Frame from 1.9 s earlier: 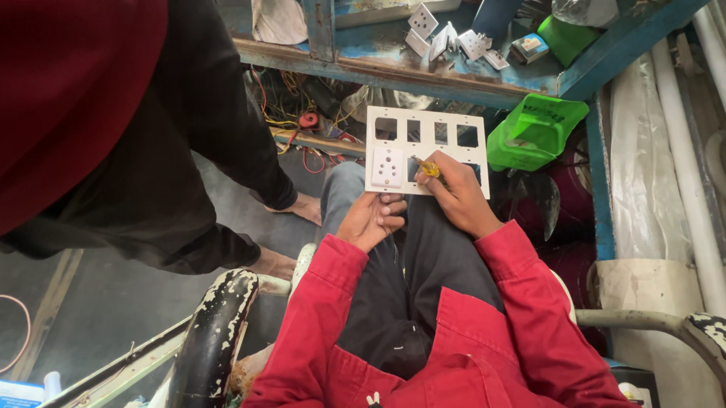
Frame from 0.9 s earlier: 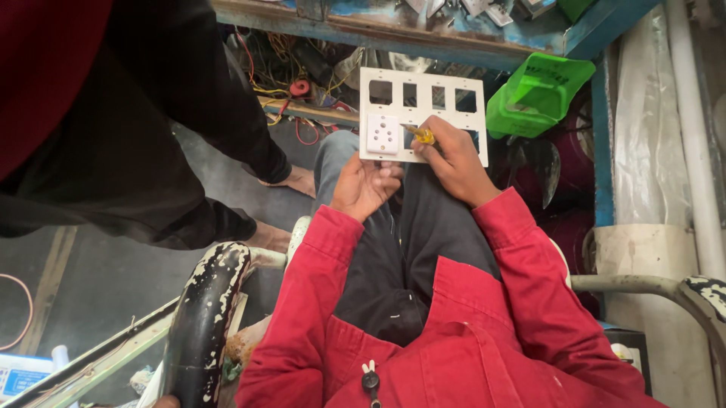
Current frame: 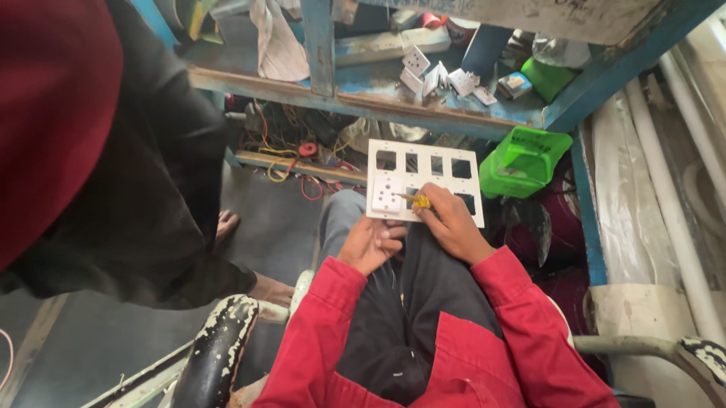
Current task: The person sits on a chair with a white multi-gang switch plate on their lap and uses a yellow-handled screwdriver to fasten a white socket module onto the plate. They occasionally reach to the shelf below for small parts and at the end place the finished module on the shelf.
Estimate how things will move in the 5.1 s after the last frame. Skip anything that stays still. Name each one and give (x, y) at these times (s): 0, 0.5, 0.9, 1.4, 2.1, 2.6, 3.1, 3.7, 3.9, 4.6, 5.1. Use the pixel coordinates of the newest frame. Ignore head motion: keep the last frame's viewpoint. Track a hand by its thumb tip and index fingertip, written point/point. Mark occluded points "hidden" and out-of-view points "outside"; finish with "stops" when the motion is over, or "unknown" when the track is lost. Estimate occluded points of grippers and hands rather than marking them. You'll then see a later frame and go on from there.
white multi-gang switch plate: (424, 182) (426, 185) (423, 185) (424, 184) (427, 184) (432, 186) (443, 195) (436, 191) (437, 190) (435, 187) (432, 181)
yellow-handled screwdriver: (419, 201) (414, 203) (415, 203) (414, 202) (415, 205) (420, 206) (432, 220) (425, 213) (425, 214) (417, 207) (390, 231)
white socket module: (387, 196) (386, 201) (388, 201) (388, 198) (389, 200) (393, 201) (403, 206) (396, 205) stops
left hand: (382, 202)/(394, 208) (386, 208)/(391, 214) (379, 219)/(388, 213) (381, 200)/(393, 207) (375, 206)/(389, 205) (351, 186)/(359, 190) (400, 71)/(394, 71) (380, 184)/(396, 199) (381, 204)/(400, 206) (383, 200)/(394, 204) (383, 211)/(385, 215)
right hand: (418, 209)/(422, 205) (414, 211)/(421, 209) (415, 212)/(421, 210) (414, 210)/(421, 208) (417, 213)/(422, 210) (421, 213)/(426, 211) (432, 227)/(434, 221) (428, 218)/(429, 209) (427, 223)/(429, 217) (417, 215)/(423, 210) (401, 230)/(399, 220)

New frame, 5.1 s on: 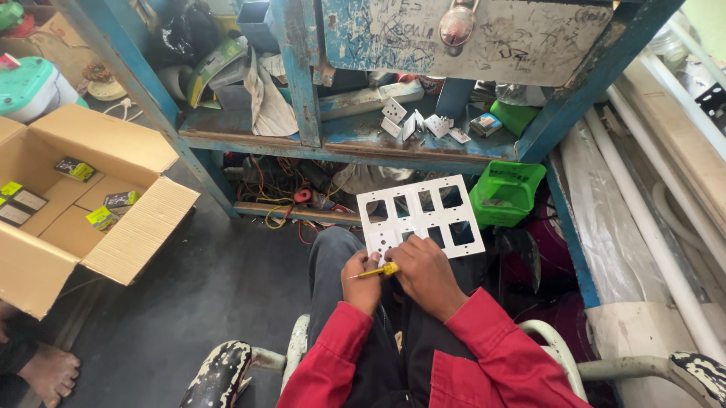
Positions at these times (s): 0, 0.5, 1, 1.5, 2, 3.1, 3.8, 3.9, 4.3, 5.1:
white multi-gang switch plate: (419, 219) (416, 228) (408, 229) (396, 214) (390, 236) (403, 230) (392, 233) (392, 234) (381, 236) (370, 240)
yellow-handled screwdriver: (382, 270) (384, 269) (380, 268) (380, 279) (403, 254) (413, 267) (415, 305) (422, 309) (413, 316) (422, 281)
white socket module: (383, 244) (385, 243) (381, 242) (379, 243) (370, 242) (376, 257) (381, 271) stops
left hand: (376, 251)/(379, 255) (378, 252)/(383, 256) (371, 245)/(379, 250) (372, 246)/(372, 245) (358, 242)/(362, 241) (371, 266)/(370, 257) (373, 281)/(369, 278) (376, 282)/(371, 279) (373, 274)/(365, 279) (373, 274)/(367, 279)
right hand: (393, 269)/(390, 258) (398, 267)/(393, 257) (392, 264)/(388, 251) (381, 261)/(390, 260) (398, 268)/(406, 241) (411, 277)/(416, 266) (416, 314)/(413, 289) (420, 315)/(414, 291) (414, 320)/(410, 300) (405, 291)/(408, 276)

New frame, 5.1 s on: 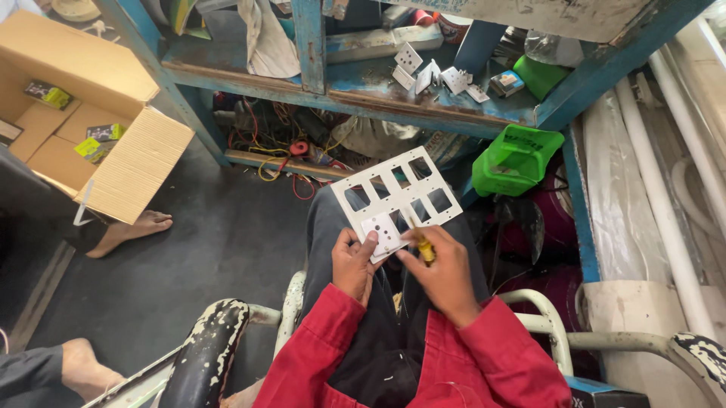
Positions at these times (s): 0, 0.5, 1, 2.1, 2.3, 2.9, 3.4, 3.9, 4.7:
white multi-gang switch plate: (396, 202) (392, 206) (398, 208) (415, 203) stops
yellow-handled screwdriver: (423, 245) (420, 231) (423, 237) (421, 231) (415, 230) (410, 232) (406, 257) (408, 254) (381, 78)
white socket module: (382, 235) (384, 228) (387, 225) (384, 225) (378, 227) (376, 234) (380, 236) (377, 243) (366, 246)
left hand: (372, 235)/(365, 239) (365, 226)/(370, 231) (368, 231)/(373, 229) (377, 252)/(383, 242) (374, 251)/(383, 240) (372, 234)/(383, 238) (387, 243)/(372, 231) (384, 246)/(371, 236) (374, 243)/(370, 228)
right hand: (405, 254)/(409, 239) (399, 237)/(400, 230) (403, 234)/(402, 229) (402, 232)/(400, 226) (395, 232)/(394, 227) (390, 239)/(390, 233) (397, 235)/(389, 241) (389, 247)/(388, 252) (369, 79)/(375, 78)

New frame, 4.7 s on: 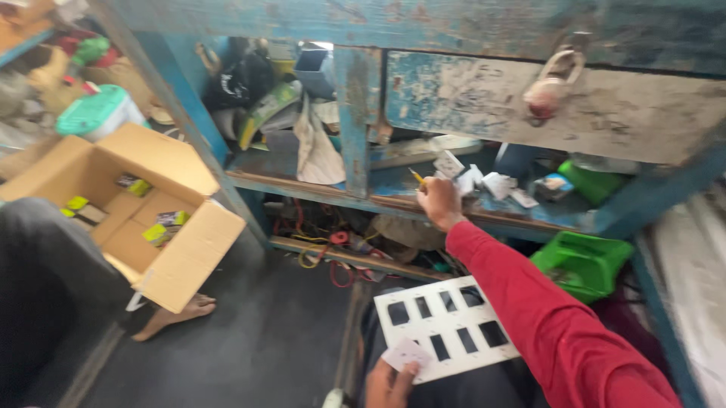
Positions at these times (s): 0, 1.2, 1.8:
white multi-gang switch plate: (447, 325) (473, 351) (466, 344)
yellow-handled screwdriver: (422, 182) (525, 359) (523, 355)
white socket module: (407, 358) (392, 266) (393, 183)
left hand: (416, 357)/(411, 335) (404, 263)/(402, 261) (405, 175)/(393, 176)
right hand: (410, 184)/(416, 182) (502, 340)/(500, 342) (496, 342)/(493, 349)

